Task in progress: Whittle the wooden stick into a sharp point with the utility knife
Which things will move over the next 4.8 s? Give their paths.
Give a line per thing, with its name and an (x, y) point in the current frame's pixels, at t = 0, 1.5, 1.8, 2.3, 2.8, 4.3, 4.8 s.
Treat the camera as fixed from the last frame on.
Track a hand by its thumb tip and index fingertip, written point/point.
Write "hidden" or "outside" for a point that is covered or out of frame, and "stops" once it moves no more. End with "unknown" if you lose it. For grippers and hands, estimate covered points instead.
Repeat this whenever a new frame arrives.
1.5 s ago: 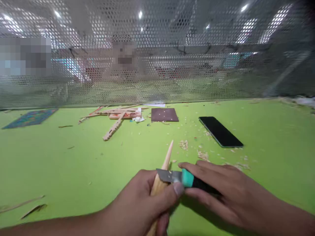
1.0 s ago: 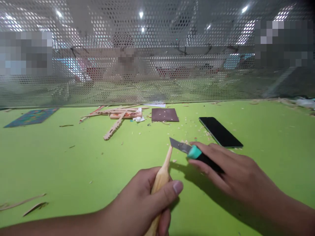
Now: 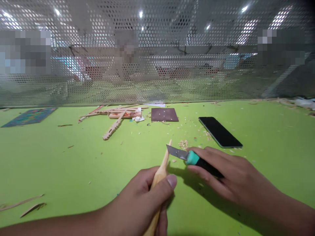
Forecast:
pointed wooden stick: (159, 179) (161, 180) (162, 181) (160, 184) (160, 180) (160, 189) (160, 181)
teal and black utility knife: (194, 159) (192, 162) (195, 158) (189, 180) (193, 160) (188, 186) (188, 171)
left hand: (178, 174)/(170, 194) (188, 177)/(177, 194) (180, 175)/(173, 192) (188, 181)/(176, 193) (181, 174)/(172, 192) (202, 195)/(183, 208) (183, 174)/(170, 203)
right hand: (193, 168)/(186, 151) (192, 174)/(183, 157) (193, 166)/(186, 152) (187, 188)/(182, 184) (193, 167)/(185, 154) (185, 195)/(182, 194) (187, 181)/(180, 168)

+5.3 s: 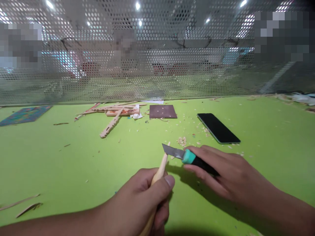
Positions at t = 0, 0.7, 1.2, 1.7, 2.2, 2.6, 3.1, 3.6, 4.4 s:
teal and black utility knife: (190, 158) (193, 156) (189, 167) (192, 157) (185, 185) (186, 183) (187, 180) (185, 179) (189, 172)
left hand: (175, 173)/(164, 211) (177, 174)/(170, 219) (185, 180)/(165, 223) (184, 185)/(170, 191) (188, 187)/(175, 191) (192, 189)/(181, 187) (193, 186)/(184, 193) (191, 185)/(174, 200) (192, 182)/(185, 185)
right hand: (190, 167)/(182, 153) (190, 165)/(184, 151) (189, 176)/(180, 160) (193, 164)/(183, 153) (180, 195)/(180, 194) (188, 196)/(176, 177) (183, 189)/(178, 190) (182, 189)/(174, 183) (186, 180)/(179, 180)

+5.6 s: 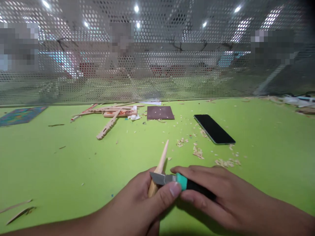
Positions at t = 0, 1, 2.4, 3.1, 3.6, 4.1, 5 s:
teal and black utility knife: (183, 182) (185, 174) (183, 180) (184, 182) (181, 177) (184, 176) (186, 166)
left hand: (188, 182)/(175, 198) (186, 183)/(181, 189) (191, 183)/(177, 202) (192, 190)/(178, 202) (181, 176)/(171, 201) (187, 188)/(177, 191) (184, 185)/(177, 194)
right hand: (182, 193)/(174, 190) (181, 182)/(174, 182) (179, 190)/(173, 186) (178, 193)/(176, 194) (182, 190)/(172, 169) (181, 184)/(176, 182) (185, 174)/(174, 164)

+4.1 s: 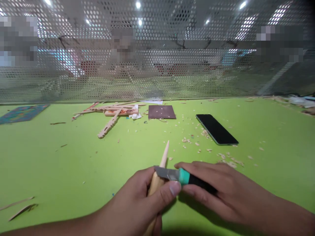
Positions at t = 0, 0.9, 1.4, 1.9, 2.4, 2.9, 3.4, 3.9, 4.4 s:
teal and black utility knife: (186, 177) (188, 167) (185, 182) (192, 161) (185, 183) (186, 165) (185, 179) (185, 169) (184, 178)
left hand: (189, 190)/(179, 192) (186, 187)/(178, 195) (186, 188)/(184, 191) (187, 184)/(172, 195) (192, 188)/(175, 198) (182, 179)/(166, 200) (185, 184)/(174, 192) (181, 175)/(169, 199) (184, 183)/(172, 195)
right hand: (183, 185)/(177, 183) (187, 176)/(176, 165) (180, 191)/(174, 187) (193, 170)/(181, 155) (180, 194)/(180, 193) (185, 178)/(178, 159) (182, 189)/(176, 181) (187, 182)/(180, 160) (186, 190)/(173, 173)

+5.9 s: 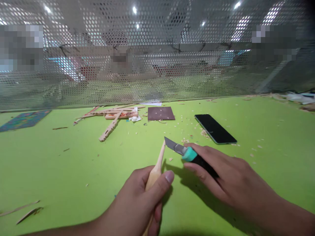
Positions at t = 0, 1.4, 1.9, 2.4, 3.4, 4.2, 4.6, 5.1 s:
pointed wooden stick: (154, 178) (154, 182) (154, 181) (154, 189) (156, 180) (156, 181) (153, 187) (154, 183)
teal and black utility knife: (191, 156) (185, 168) (185, 174) (182, 184) (186, 167) (185, 169) (183, 182) (181, 176)
left hand: (177, 170)/(169, 194) (192, 197)/(167, 193) (171, 176)/(167, 192) (201, 205)/(182, 198) (185, 183)/(194, 170) (181, 174)/(189, 182) (206, 206)/(193, 206) (188, 179)/(189, 203)
right hand: (189, 164)/(182, 151) (182, 173)/(181, 179) (180, 180)/(180, 187) (177, 194)/(179, 199) (184, 176)/(178, 167) (184, 181)/(177, 166) (179, 192)/(181, 194) (182, 188)/(174, 169)

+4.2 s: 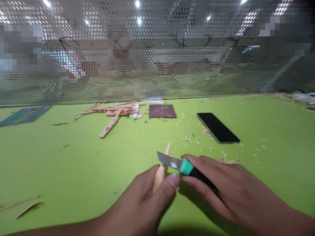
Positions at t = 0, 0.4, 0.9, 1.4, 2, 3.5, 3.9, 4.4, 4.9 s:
pointed wooden stick: (158, 180) (155, 188) (156, 183) (156, 183) (157, 179) (158, 181) stops
teal and black utility knife: (188, 168) (185, 182) (183, 176) (187, 175) (193, 157) (190, 161) (192, 157) (185, 175) (190, 161)
left hand: (185, 174)/(191, 182) (214, 210)/(198, 208) (193, 181)/(193, 205) (192, 193)/(196, 184) (187, 180)/(180, 192) (182, 174)/(168, 208) (187, 180)/(168, 205) (189, 183)/(170, 210) (194, 205)/(173, 199)
right hand: (187, 181)/(179, 165) (181, 192)/(183, 194) (185, 189)/(176, 168) (183, 183)/(178, 176) (191, 168)/(187, 155) (188, 171)/(182, 157) (190, 165)/(185, 160) (183, 186)/(176, 173) (188, 169)/(183, 162)

